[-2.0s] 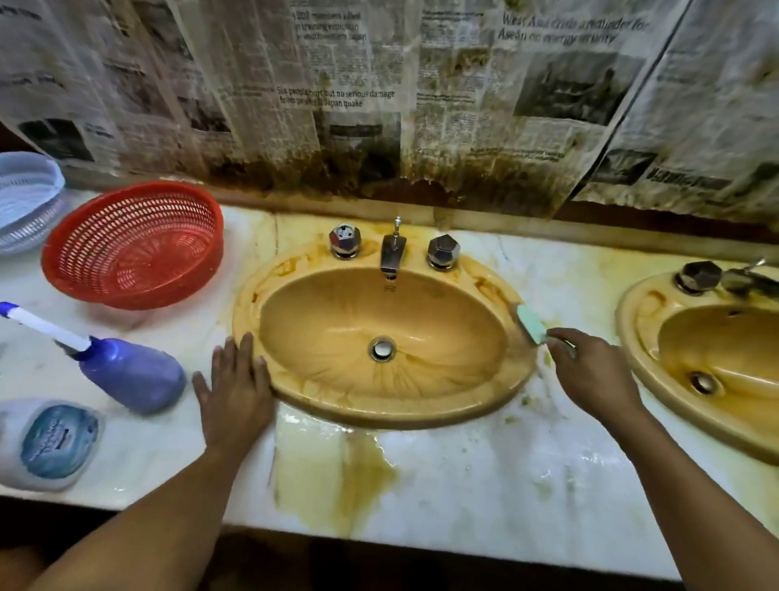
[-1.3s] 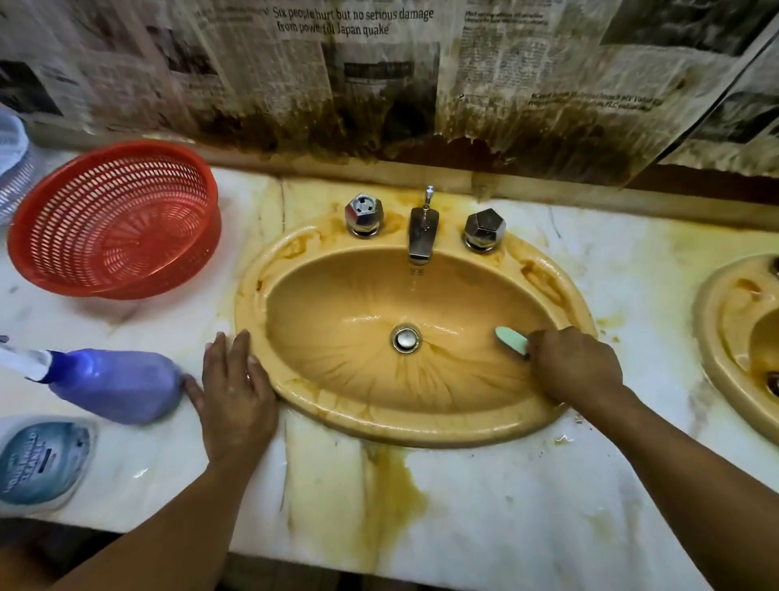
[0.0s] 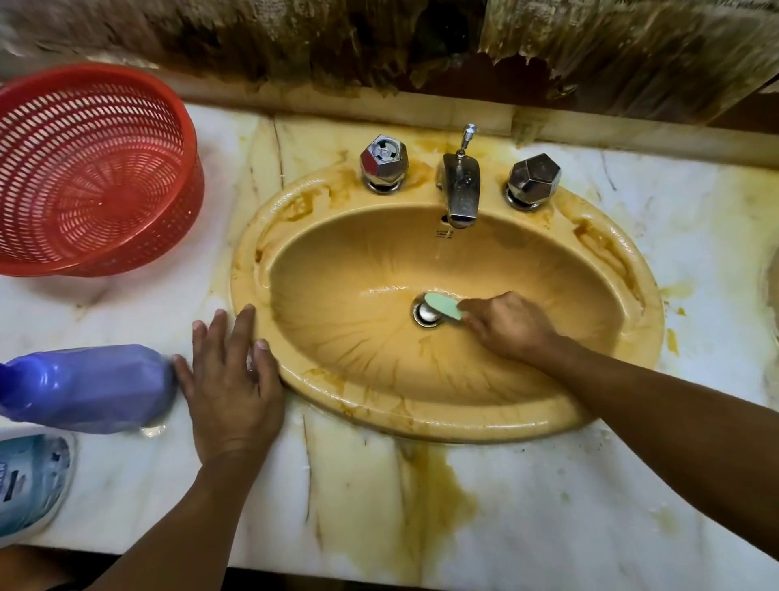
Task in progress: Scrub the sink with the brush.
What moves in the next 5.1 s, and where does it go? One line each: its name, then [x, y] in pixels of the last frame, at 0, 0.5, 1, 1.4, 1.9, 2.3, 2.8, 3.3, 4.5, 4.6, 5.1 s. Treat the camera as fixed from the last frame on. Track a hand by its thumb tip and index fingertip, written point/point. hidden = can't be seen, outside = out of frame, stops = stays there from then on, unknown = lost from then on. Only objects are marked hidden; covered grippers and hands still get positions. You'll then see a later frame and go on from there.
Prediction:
light green scrub brush: [454, 311] [438, 340] [442, 315] [450, 324] [438, 341] [422, 343] [401, 329] [365, 354] [454, 355] [448, 331] [538, 358]
left hand: [256, 345]/[242, 308] [253, 328]/[240, 290] [230, 326]/[218, 293] [228, 322]/[220, 293] [226, 321]/[219, 291] [227, 320]/[219, 289] [226, 319]/[218, 288] stops
right hand: [466, 310]/[458, 299] [452, 337]/[442, 327] [459, 320]/[445, 309] [460, 321]/[456, 314] [447, 339]/[433, 332] [430, 338]/[420, 336] [415, 329]/[408, 331] [380, 354]/[368, 351] [463, 347]/[452, 350] [460, 332]/[450, 329] [542, 353]/[537, 363]

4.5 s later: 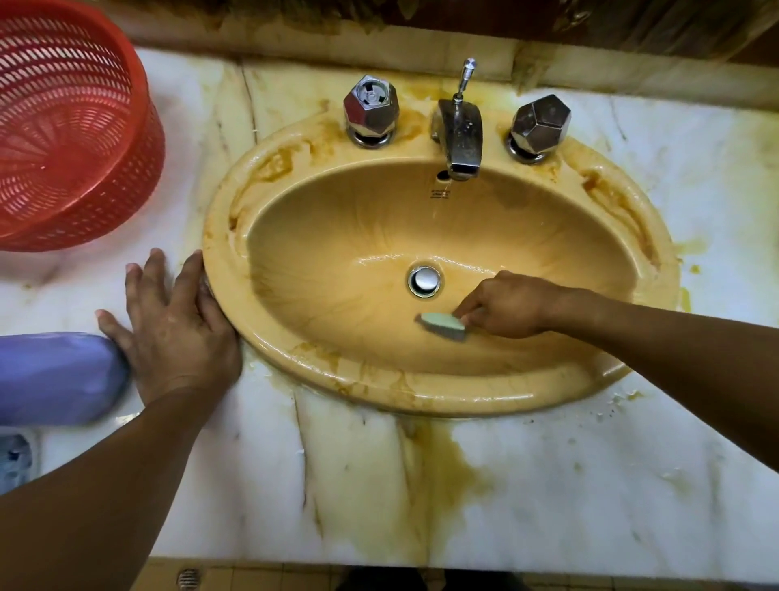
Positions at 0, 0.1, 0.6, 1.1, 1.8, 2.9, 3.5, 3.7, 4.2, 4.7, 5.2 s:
light green scrub brush: [454, 325] [447, 300] [545, 324] [492, 352] [457, 327] [508, 355] [593, 289] [618, 269] [599, 287] [609, 304] [586, 259]
right hand: [465, 316]/[452, 320] [460, 301]/[448, 298] [550, 318]/[543, 330] [512, 333]/[504, 347] [472, 320]/[461, 322] [535, 342]/[530, 354] [612, 267]/[593, 267] [649, 258]/[628, 272] [612, 280]/[619, 301] [633, 282]/[667, 297] [617, 254]/[610, 251]

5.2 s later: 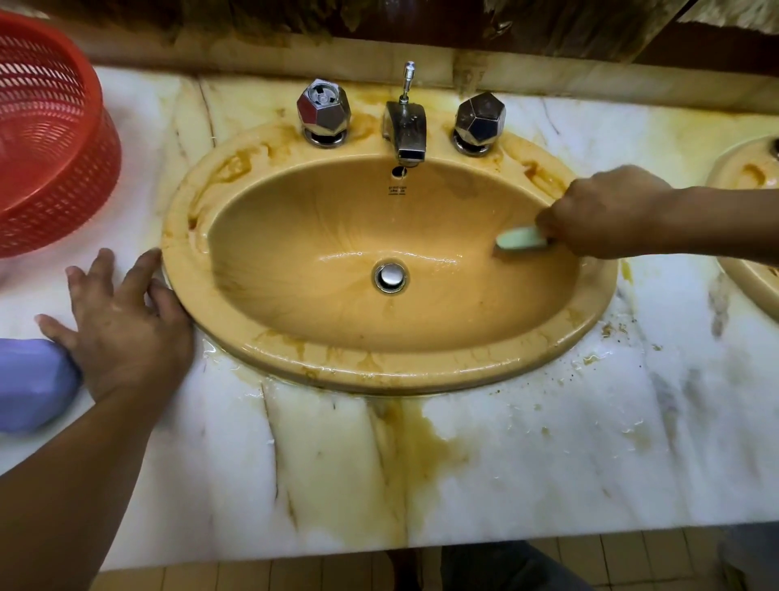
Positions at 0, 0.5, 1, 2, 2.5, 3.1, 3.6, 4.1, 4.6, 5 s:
light green scrub brush: [533, 238] [541, 263] [550, 291] [502, 219] [490, 223] [501, 231] [432, 197] [419, 173] [461, 193] [539, 273]
left hand: [149, 282]/[151, 254] [148, 291]/[139, 266] [149, 275]/[147, 258] [148, 275]/[143, 258] [153, 273]/[148, 254] [148, 269]/[142, 252] [153, 279]/[148, 260] stops

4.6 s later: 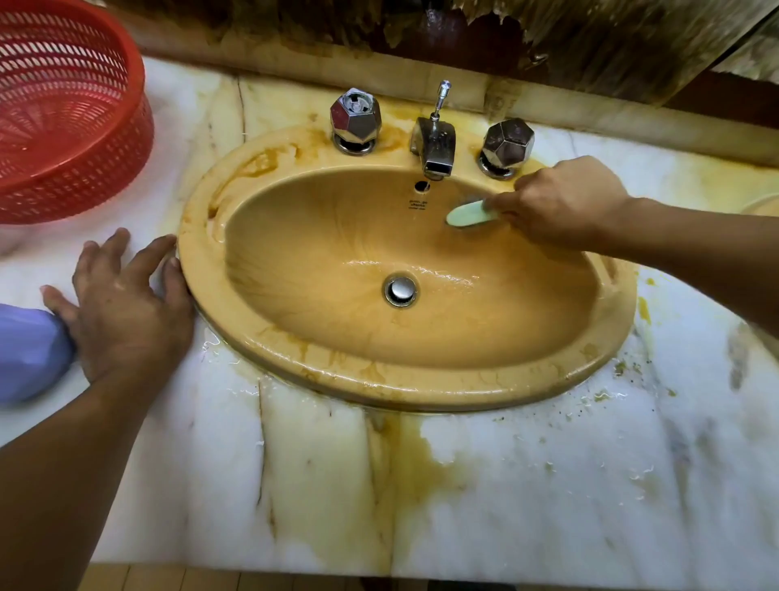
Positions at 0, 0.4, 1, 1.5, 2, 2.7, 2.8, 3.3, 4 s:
light green scrub brush: [482, 213] [555, 301] [493, 292] [582, 276] [467, 269] [523, 230] [544, 264] [457, 343] [452, 272]
right hand: [503, 211]/[491, 203] [561, 287]/[563, 295] [502, 292]/[497, 294] [588, 266]/[600, 274] [481, 272]/[477, 271] [561, 224]/[557, 232] [568, 255]/[570, 264] [473, 332]/[464, 340] [464, 269]/[459, 268]

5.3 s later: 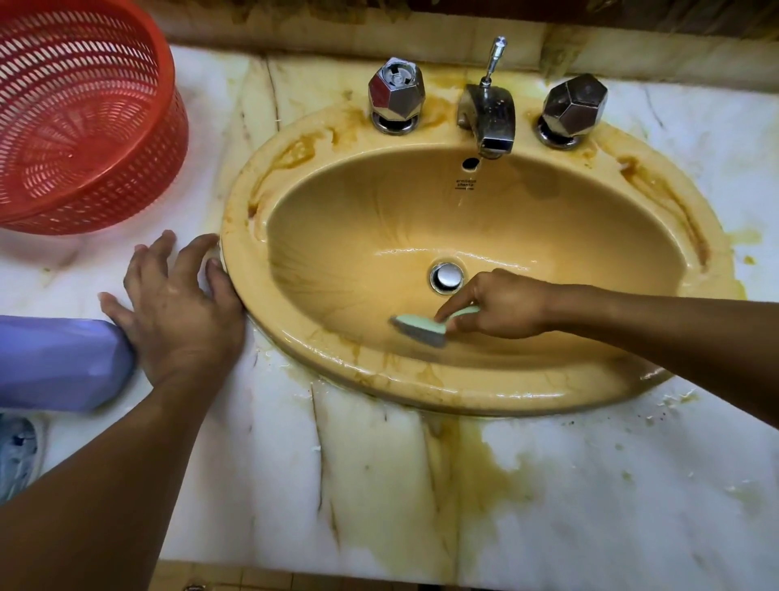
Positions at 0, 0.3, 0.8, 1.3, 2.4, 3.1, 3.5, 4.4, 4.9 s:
light green scrub brush: [436, 328] [444, 331] [492, 343] [575, 339] [435, 315] [446, 301] [401, 329] [362, 319] [440, 283]
right hand: [448, 319]/[434, 319] [456, 327]/[441, 324] [507, 334]/[489, 334] [586, 332]/[568, 335] [448, 311]/[434, 311] [463, 303]/[452, 297] [418, 325]/[399, 321] [378, 307]/[363, 313] [456, 280]/[450, 290]

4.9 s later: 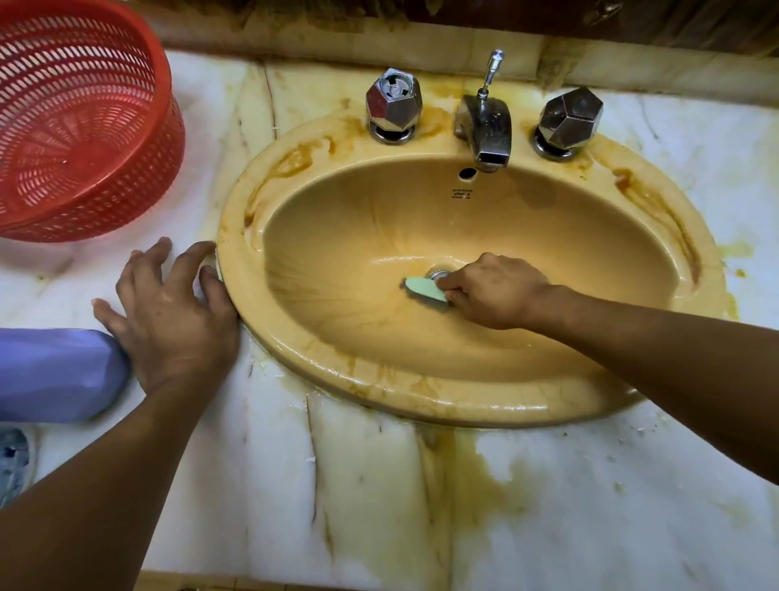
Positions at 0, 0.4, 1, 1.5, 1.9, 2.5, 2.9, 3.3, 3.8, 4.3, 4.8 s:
light green scrub brush: [436, 291] [395, 327] [500, 341] [626, 334] [524, 314] [479, 261] [412, 275] [359, 292] [375, 262] [404, 237] [377, 241]
left hand: [204, 271]/[205, 250] [203, 272]/[204, 250] [204, 274]/[205, 249] [202, 274]/[206, 253] [193, 296]/[210, 258] [479, 234]/[465, 266] [396, 286]/[386, 314] [356, 287]/[328, 295] [362, 266]/[353, 274] [386, 241]/[396, 223] [358, 251]/[356, 243]
right hand: [452, 289]/[446, 298] [411, 322]/[396, 324] [513, 333]/[500, 336] [633, 317]/[651, 327] [563, 329]/[539, 339] [515, 332]/[497, 299] [762, 295]/outside [766, 338]/outside [758, 332]/outside stops

